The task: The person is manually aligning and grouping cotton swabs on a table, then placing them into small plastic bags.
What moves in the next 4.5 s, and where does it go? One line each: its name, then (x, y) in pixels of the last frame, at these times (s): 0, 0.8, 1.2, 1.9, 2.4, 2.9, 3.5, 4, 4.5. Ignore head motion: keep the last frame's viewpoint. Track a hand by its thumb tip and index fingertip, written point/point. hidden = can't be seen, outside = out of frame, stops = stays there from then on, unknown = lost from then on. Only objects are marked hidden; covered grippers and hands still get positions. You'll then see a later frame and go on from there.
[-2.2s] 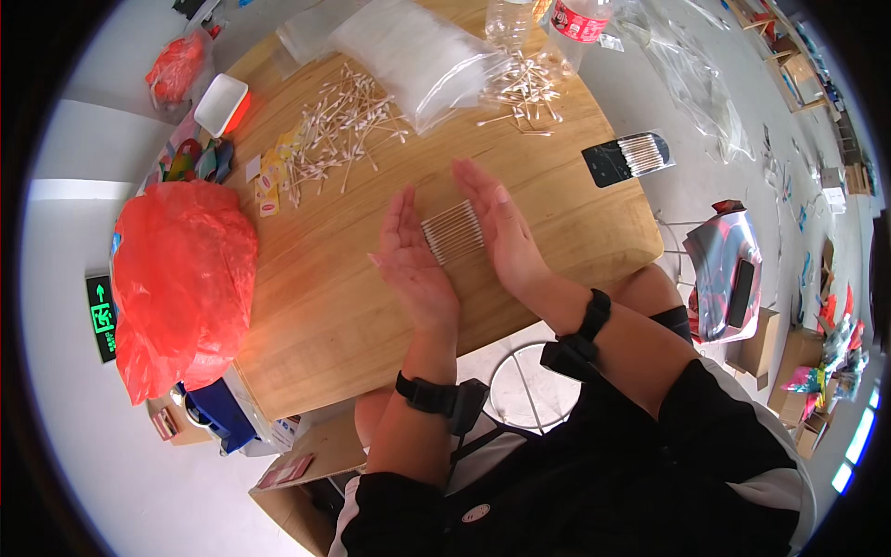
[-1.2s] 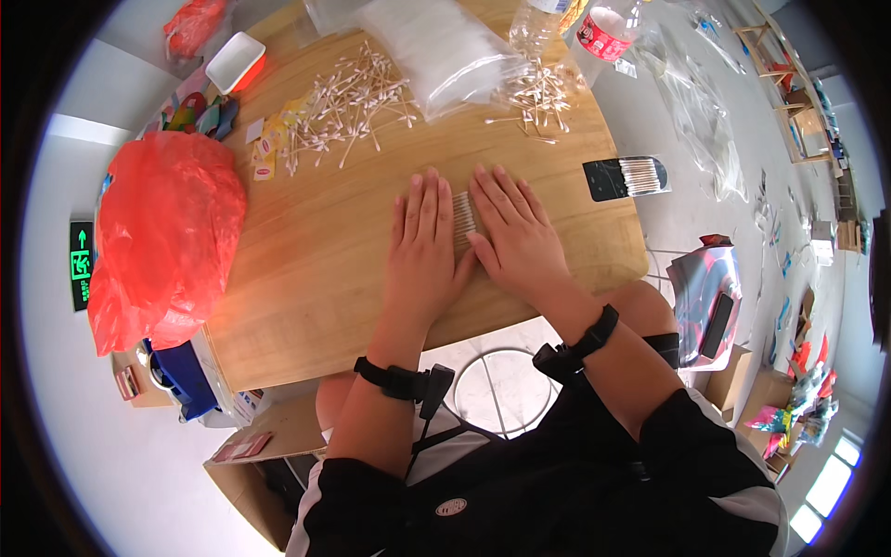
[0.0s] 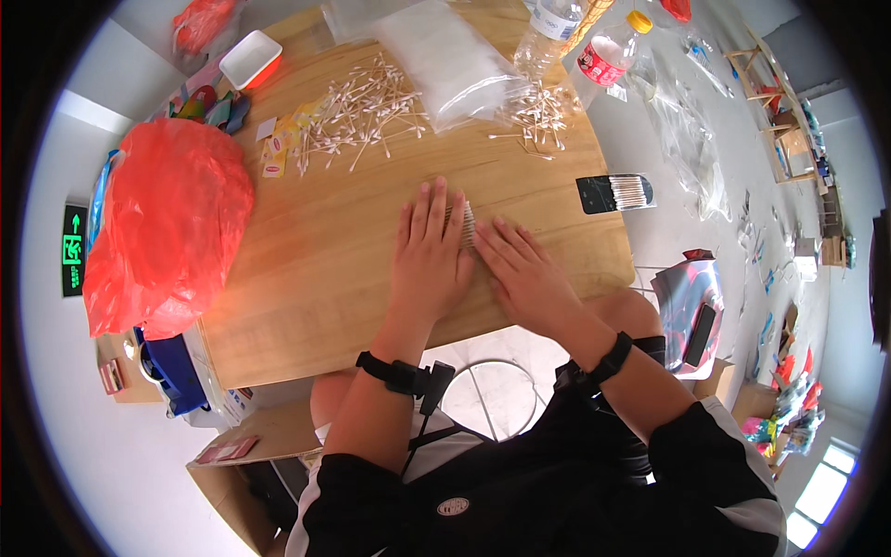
row of wooden cotton swabs: (451, 226) (454, 231) (457, 233) (461, 229) (459, 232) (458, 233) (462, 227) (516, 200) (543, 198)
left hand: (463, 245)/(457, 195) (469, 254)/(453, 205) (469, 258)/(455, 206) (480, 257)/(455, 207) (485, 260)/(455, 208) (480, 260)/(454, 207) (483, 255)/(459, 204) (539, 232)/(516, 181) unknown
right hand: (497, 278)/(479, 237) (482, 281)/(475, 233) (497, 282)/(473, 246) (496, 265)/(484, 225) (504, 215)/(482, 187) (498, 211)/(475, 182) (649, 197)/(641, 168) (637, 179)/(617, 177) (619, 172)/(611, 164)

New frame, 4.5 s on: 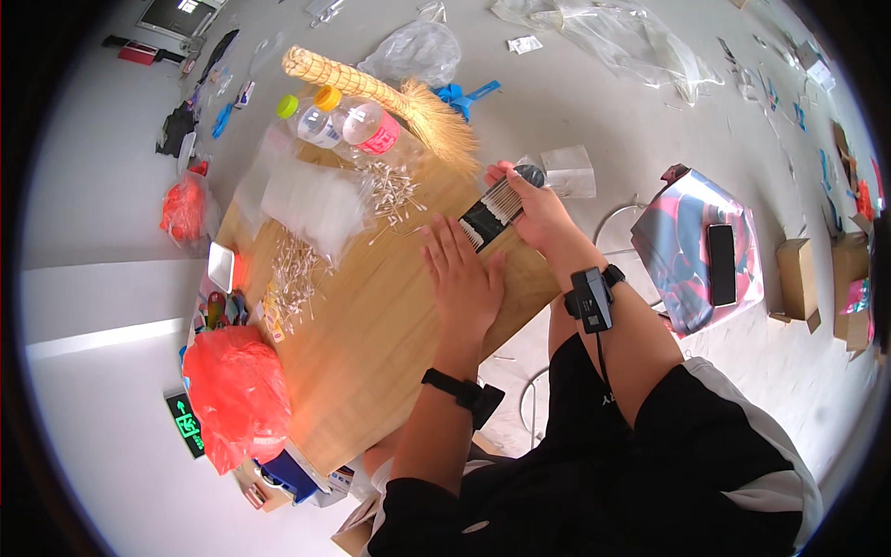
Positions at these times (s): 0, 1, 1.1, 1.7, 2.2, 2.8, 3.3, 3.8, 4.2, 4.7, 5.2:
row of wooden cotton swabs: (441, 257) (480, 225) (481, 225) (484, 221) (495, 211) (501, 202) (504, 200) stops
right hand: (511, 169)/(501, 166) (509, 171)/(499, 169) (509, 171)/(499, 169) (517, 166)/(501, 163) (517, 168)/(501, 167) (513, 168)/(502, 167) (520, 171)/(506, 168) (539, 181)/(515, 167) (537, 183)/(514, 170) (538, 173)/(529, 175) (535, 182)/(508, 171)

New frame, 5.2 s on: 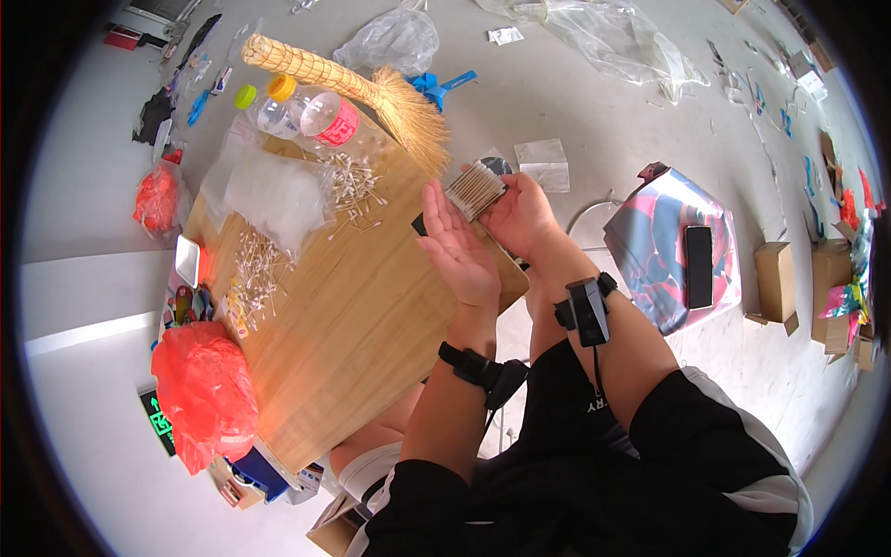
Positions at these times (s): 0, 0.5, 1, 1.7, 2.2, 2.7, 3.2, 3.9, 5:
left hand: (410, 241)/(429, 185) (405, 238)/(425, 184) (394, 223)/(417, 172) (397, 248)/(417, 195) (407, 245)/(424, 194) (373, 262)/(387, 205) unknown
right hand: (504, 175)/(475, 164) (502, 176)/(477, 163) (491, 168)/(474, 158) (504, 178)/(481, 165) (499, 180)/(474, 169) (468, 195)/(469, 175) (462, 205)/(475, 201) (472, 199)/(469, 195) (384, 274)/(380, 277)

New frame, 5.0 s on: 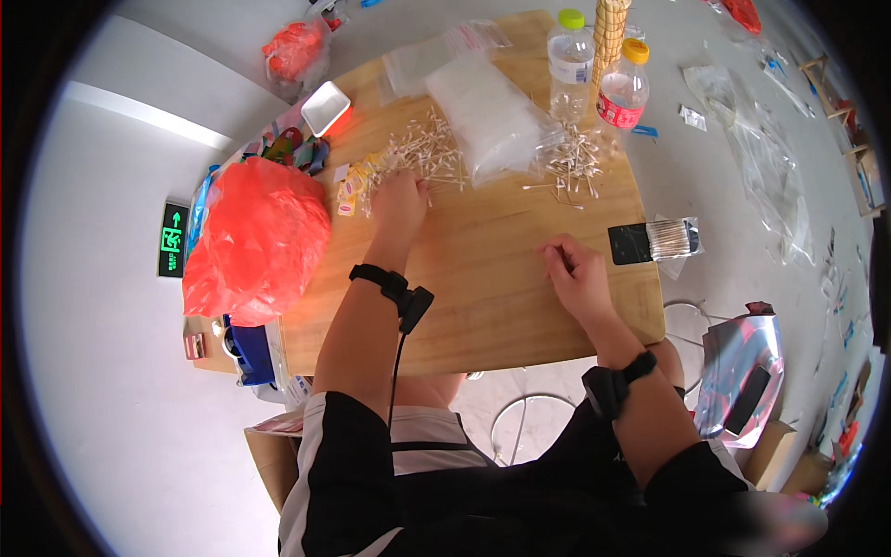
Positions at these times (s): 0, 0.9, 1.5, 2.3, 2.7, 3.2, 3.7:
small bunch of wooden cotton swabs: hidden (494, 279) (483, 279) (485, 289) (480, 288) stops
left hand: (423, 180)/(413, 183) (432, 252)/(410, 243) (455, 258)/(449, 248) (486, 295)/(479, 287) (479, 293)/(463, 266) (483, 302)/(471, 278) (480, 298)/(466, 277)
right hand: (549, 251)/(542, 251) (519, 288)/(511, 251) (497, 281)/(493, 249) (468, 216)/(477, 209) (504, 272)/(507, 268) (472, 197)/(457, 187) (467, 217)/(463, 214)

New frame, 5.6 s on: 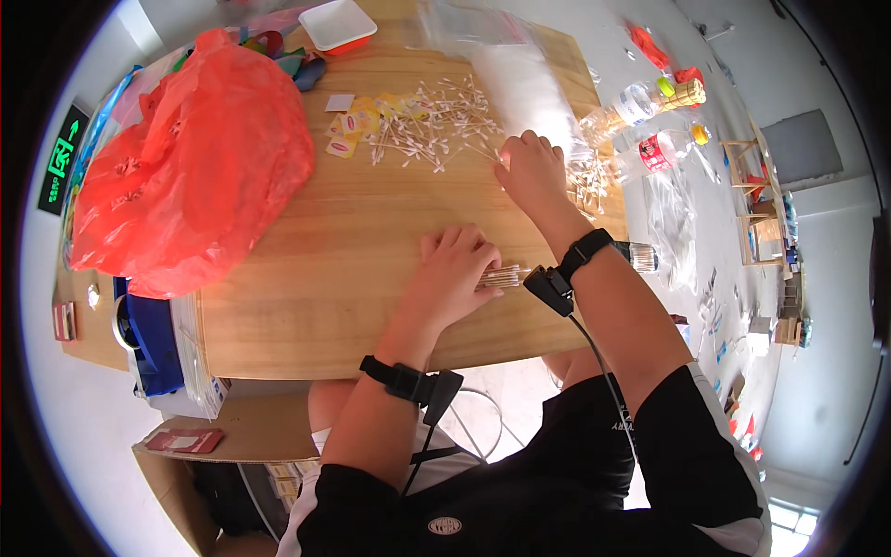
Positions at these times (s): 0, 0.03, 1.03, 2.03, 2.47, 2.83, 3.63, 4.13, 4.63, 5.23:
left hand: (493, 290)/(490, 267) (494, 290)/(491, 267) (469, 252)/(472, 243) (463, 245)/(468, 247) (455, 233)/(460, 234) (447, 219)/(452, 218) (437, 240)/(459, 214) unknown
right hand: (502, 169)/(506, 159) (502, 169)/(507, 160) (527, 260)/(524, 250) (487, 181)/(487, 178) (501, 253)/(502, 247) (495, 266)/(492, 245) (562, 240)/(547, 210) (560, 242)/(528, 212) (487, 289)/(496, 227) (562, 244)/(537, 212)

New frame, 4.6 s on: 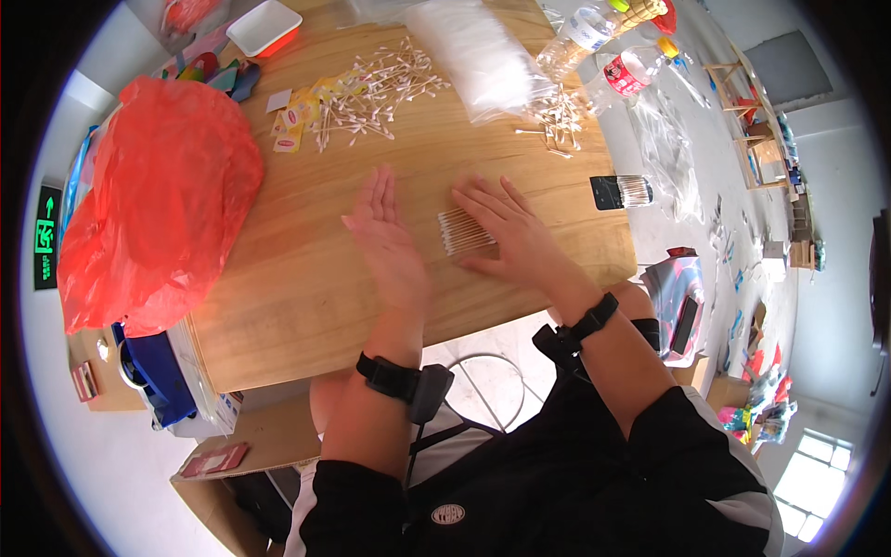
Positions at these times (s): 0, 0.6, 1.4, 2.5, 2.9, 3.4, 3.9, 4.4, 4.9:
small bunch of wooden cotton swabs: (465, 230) (464, 224) (465, 223) (470, 222) (468, 223) (522, 211) (561, 200) (593, 192) (598, 192)
left hand: (344, 215)/(376, 170) (385, 219)/(420, 176) (397, 216)/(423, 173) (478, 247)/(471, 200) (488, 255)/(469, 201) (539, 248)/(522, 192) unknown
right hand: (464, 252)/(459, 185) (535, 190)/(504, 162) (523, 191)/(492, 161) (493, 285)/(486, 236) (500, 275)/(494, 229) (647, 211)/(643, 207) (630, 173)/(617, 164) (618, 176)/(612, 172) (615, 176)/(607, 170)

